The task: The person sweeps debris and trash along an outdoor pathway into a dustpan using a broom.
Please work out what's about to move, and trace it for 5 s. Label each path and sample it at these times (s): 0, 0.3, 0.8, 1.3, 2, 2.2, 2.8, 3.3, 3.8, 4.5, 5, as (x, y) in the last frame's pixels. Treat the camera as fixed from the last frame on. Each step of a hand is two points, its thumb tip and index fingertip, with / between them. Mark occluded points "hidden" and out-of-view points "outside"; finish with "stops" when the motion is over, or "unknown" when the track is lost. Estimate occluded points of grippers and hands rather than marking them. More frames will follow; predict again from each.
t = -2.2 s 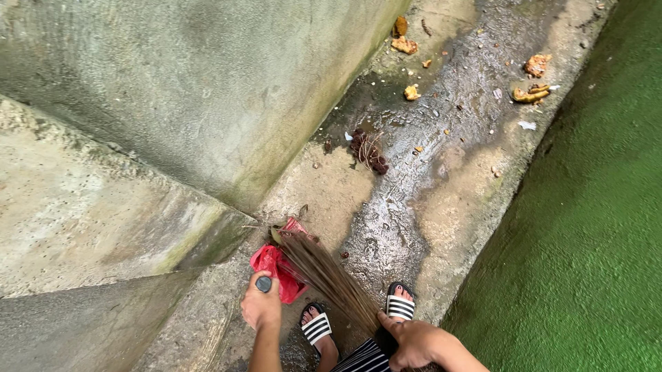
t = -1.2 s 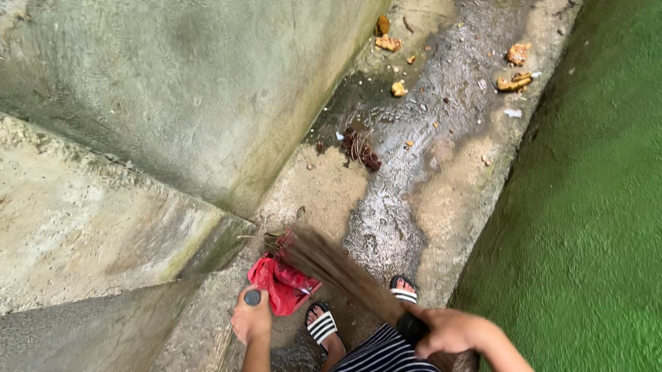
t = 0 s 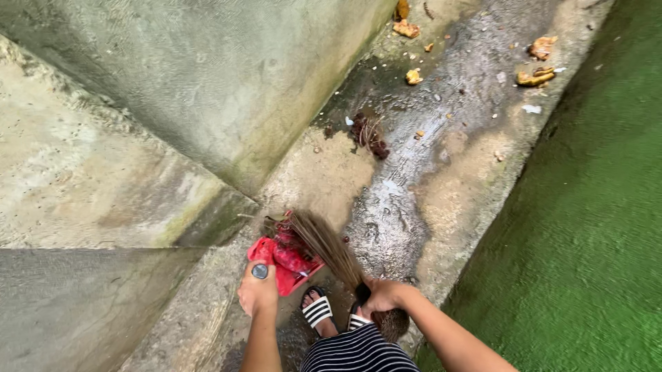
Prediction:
brown stick broom: (343, 267) (342, 282) (356, 275) (329, 288) (331, 270) (305, 273) (339, 307) (363, 340) (301, 294) (344, 316) (303, 297)
red long-handled dustpan with plastic bag: (286, 258) (281, 260) (287, 239) (284, 225) (286, 222) (278, 223) (286, 228) (293, 242) (287, 237) (293, 243) (287, 233)
left hand: (273, 267)/(262, 264) (267, 263)/(258, 261) (268, 258)/(259, 251) (275, 234)/(268, 225) (276, 234)/(269, 227) (275, 236)/(268, 229) (255, 236)/(250, 228) (264, 247)/(260, 239) (277, 255)/(272, 245) (278, 252)/(273, 243) (278, 261)/(272, 252)
right hand: (370, 320)/(362, 277) (373, 340)/(371, 289) (371, 330)/(380, 290) (318, 343)/(343, 308) (301, 302)/(328, 288) (280, 308)/(311, 294) (326, 352)/(336, 329) (361, 344)/(347, 342) (288, 303)/(283, 301) (334, 358)/(346, 339) (279, 323)/(291, 314)

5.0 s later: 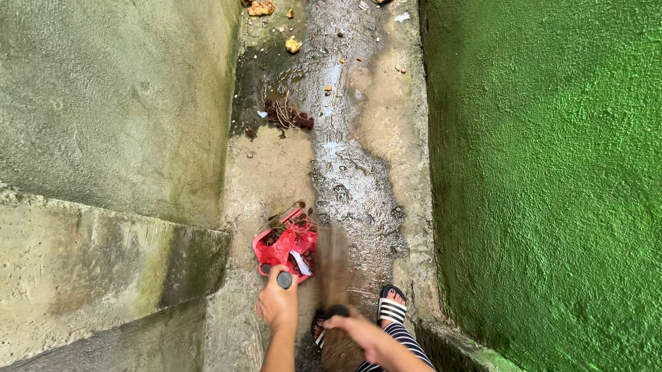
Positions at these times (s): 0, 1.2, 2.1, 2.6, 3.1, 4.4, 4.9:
brown stick broom: (335, 289) (362, 278) (332, 274) (375, 208) (382, 173) (354, 209) (367, 202)
red long-handled dustpan with plastic bag: (287, 248) (279, 262) (275, 266) (317, 239) (333, 229) (300, 251) (302, 234)
leafy twig debris: (273, 222) (273, 222) (273, 222) (273, 222) (273, 222) (253, 198) (261, 186)
left hand: (295, 275)/(285, 272) (265, 283)/(257, 281) (254, 271)/(244, 271) (276, 249)/(268, 253) (301, 257)/(296, 267) (298, 271)/(292, 281) (294, 257)/(290, 261)
right hand: (328, 323)/(336, 311) (370, 311)/(376, 296) (350, 312)/(353, 279) (413, 230)/(397, 212) (429, 187)/(401, 165) (423, 223)/(391, 197) (449, 213)/(414, 190)

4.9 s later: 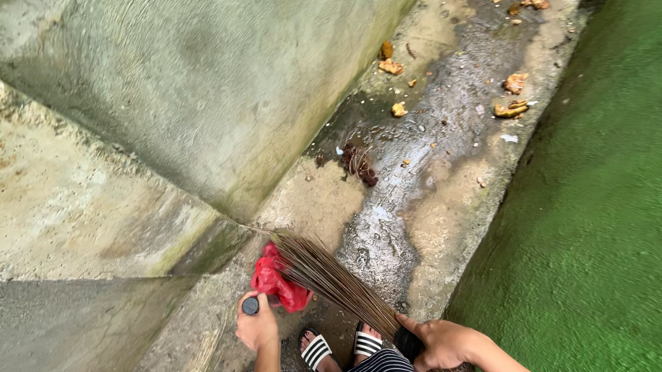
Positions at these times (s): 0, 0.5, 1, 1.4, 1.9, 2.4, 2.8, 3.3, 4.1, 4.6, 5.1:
brown stick broom: (354, 298) (372, 269) (394, 269) (421, 274) (407, 223) (364, 257) (363, 270) (398, 264) (437, 261) (394, 258) (366, 263)
red long-handled dustpan with plastic bag: (281, 277) (322, 227) (317, 229) (318, 232) (324, 230) (319, 223) (325, 220) stops
leafy twig debris: (271, 234) (314, 206) (329, 200) (346, 185) (352, 190) (343, 193) (335, 195) (369, 198) (369, 198) (355, 196) (341, 195)
left hand: (261, 294)/(255, 295) (294, 254)/(290, 253) (300, 249)/(295, 249) (302, 248)/(296, 248) (305, 250)/(295, 251) (310, 243)/(301, 242) stops
right hand: (418, 368)/(401, 315) (440, 340)/(424, 303) (464, 351)/(454, 305) (520, 361)/(502, 315) (414, 285)/(422, 264) (420, 331)/(420, 292) (426, 336)/(417, 303) (483, 336)/(476, 307) (447, 319)/(466, 290) (419, 326)/(428, 291) (413, 338)/(410, 297)

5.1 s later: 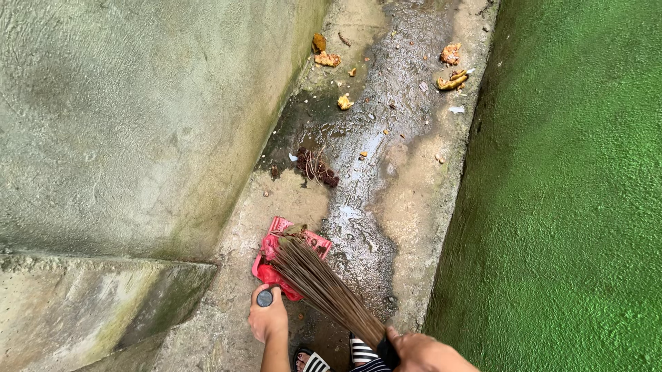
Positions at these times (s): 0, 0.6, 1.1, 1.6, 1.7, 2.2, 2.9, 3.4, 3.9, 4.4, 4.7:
brown stick broom: (336, 300) (357, 301) (403, 302) (448, 271) (449, 260) (463, 223) (474, 182) (496, 136) (521, 75) (526, 29) (522, 9)
red long-handled dustpan with plastic bag: (289, 258) (299, 276) (328, 291) (364, 250) (367, 238) (373, 185) (393, 127) (415, 99) (450, 28) outside outside
left hand: (276, 289)/(267, 288) (270, 287)/(264, 287) (292, 273)/(287, 286) (316, 228)/(315, 237) (320, 213)/(319, 226) (337, 144)/(333, 156) (366, 80)/(358, 95) (389, 47)/(381, 64) outside outside outside
right hand: outside/(390, 324) (438, 368)/(420, 326) (510, 370)/(479, 324) (550, 362)/(514, 295) (553, 349)/(517, 284) (538, 316)/(515, 253) (536, 275)/(525, 220) (558, 211)/(542, 166) (572, 139)/(563, 98) (569, 81)/(563, 46) (561, 58)/(558, 28)

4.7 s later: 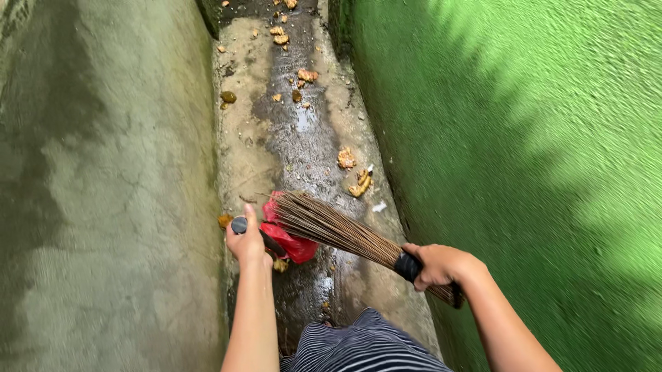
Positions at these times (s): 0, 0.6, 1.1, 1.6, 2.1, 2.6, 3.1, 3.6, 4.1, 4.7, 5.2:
brown stick broom: (362, 243) (363, 165) (359, 102) (340, 66) (315, 27) outside outside outside outside outside outside
red long-handled dustpan with plastic bag: (289, 231) (297, 159) (295, 100) (284, 71) (260, 30) outside outside outside outside outside outside
left hand: (247, 206)/(249, 217) (263, 132)/(263, 144) (259, 82)/(262, 95) (249, 51)/(252, 61) (230, 7)/(232, 18) outside outside outside outside outside outside
right hand: (419, 291)/(404, 242) (412, 199)/(399, 169) (409, 124)/(395, 101) (385, 77)/(372, 62) (353, 38)/(344, 26) outside outside outside outside outside outside

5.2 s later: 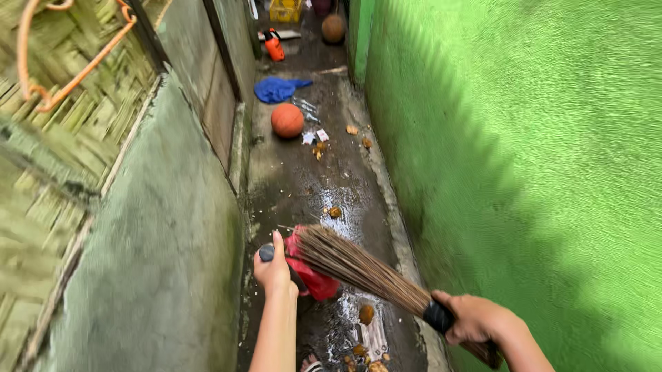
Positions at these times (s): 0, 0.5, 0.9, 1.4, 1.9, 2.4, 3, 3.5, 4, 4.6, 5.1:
brown stick broom: (388, 284) (360, 232) (367, 201) (363, 170) (357, 116) (346, 75) (347, 43) (346, 34) (336, 48) (324, 61) (316, 38)
red long-handled dustpan with plastic bag: (311, 269) (293, 223) (301, 200) (304, 168) (305, 114) (301, 82) (305, 69) (306, 69) (303, 88) (297, 99) (285, 98)
left hand: (275, 233)/(275, 245) (265, 185)/(265, 195) (267, 166)/(267, 176) (272, 133)/(272, 146) (278, 77)/(278, 89) (278, 51)/(278, 60) (277, 48)/(276, 56) (279, 52)/(279, 60) (281, 75)/(280, 81) (274, 89)/(274, 96) (266, 91)/(266, 97)
right hand: (451, 336)/(433, 284) (413, 275)/(399, 237) (417, 232)/(402, 199) (408, 195)/(396, 167) (387, 142)/(383, 120) (375, 90)/(370, 74) (374, 50)/(365, 41) (373, 38)/(363, 31) (360, 49)/(351, 47) (346, 59)/(336, 60) (336, 33)/(325, 34)

